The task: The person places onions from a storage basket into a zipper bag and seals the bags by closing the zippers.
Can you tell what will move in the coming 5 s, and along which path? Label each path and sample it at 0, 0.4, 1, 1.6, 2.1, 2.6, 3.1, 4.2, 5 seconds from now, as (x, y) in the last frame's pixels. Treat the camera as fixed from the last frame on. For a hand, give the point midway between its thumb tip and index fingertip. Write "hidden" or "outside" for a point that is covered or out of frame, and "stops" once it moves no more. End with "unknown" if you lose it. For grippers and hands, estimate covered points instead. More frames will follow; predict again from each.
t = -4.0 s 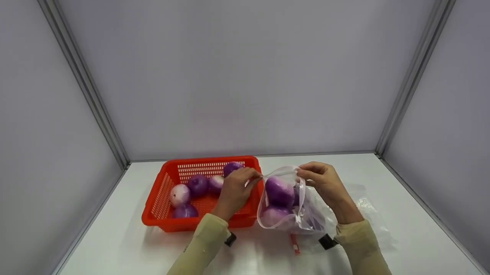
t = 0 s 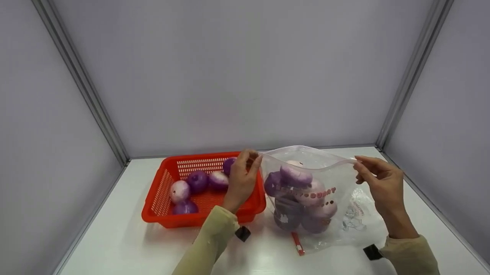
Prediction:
left hand: (263, 156) (263, 156) (295, 156) (347, 160) (348, 161) (349, 163) (349, 164) (337, 162) (328, 160)

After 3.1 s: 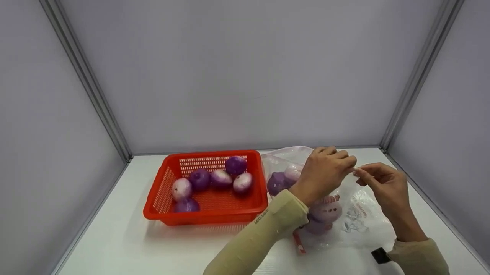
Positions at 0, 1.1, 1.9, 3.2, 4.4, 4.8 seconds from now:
left hand: (352, 166) (341, 164) (331, 162) (313, 160) (298, 158) (296, 158)

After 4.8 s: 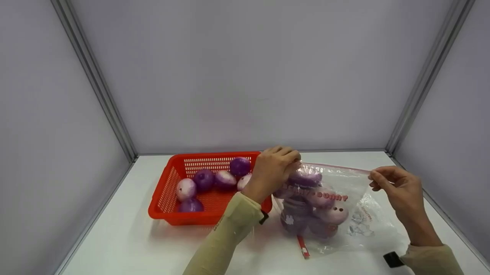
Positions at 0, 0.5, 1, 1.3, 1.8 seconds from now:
left hand: (301, 160) (297, 159) (293, 158) (291, 159) (285, 158)

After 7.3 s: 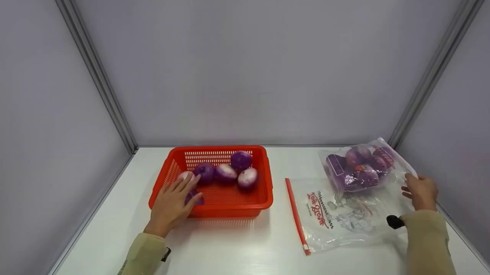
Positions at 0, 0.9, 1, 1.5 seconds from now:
right hand: (411, 173) (408, 172) (407, 166) (348, 162)

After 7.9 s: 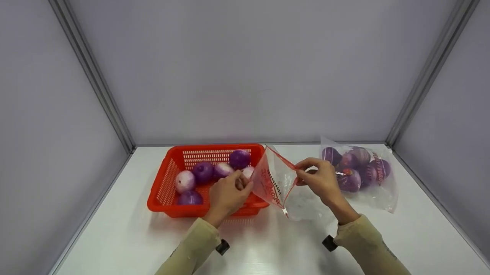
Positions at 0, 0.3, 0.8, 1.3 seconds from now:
left hand: (251, 183) (249, 173) (248, 145) (243, 142)

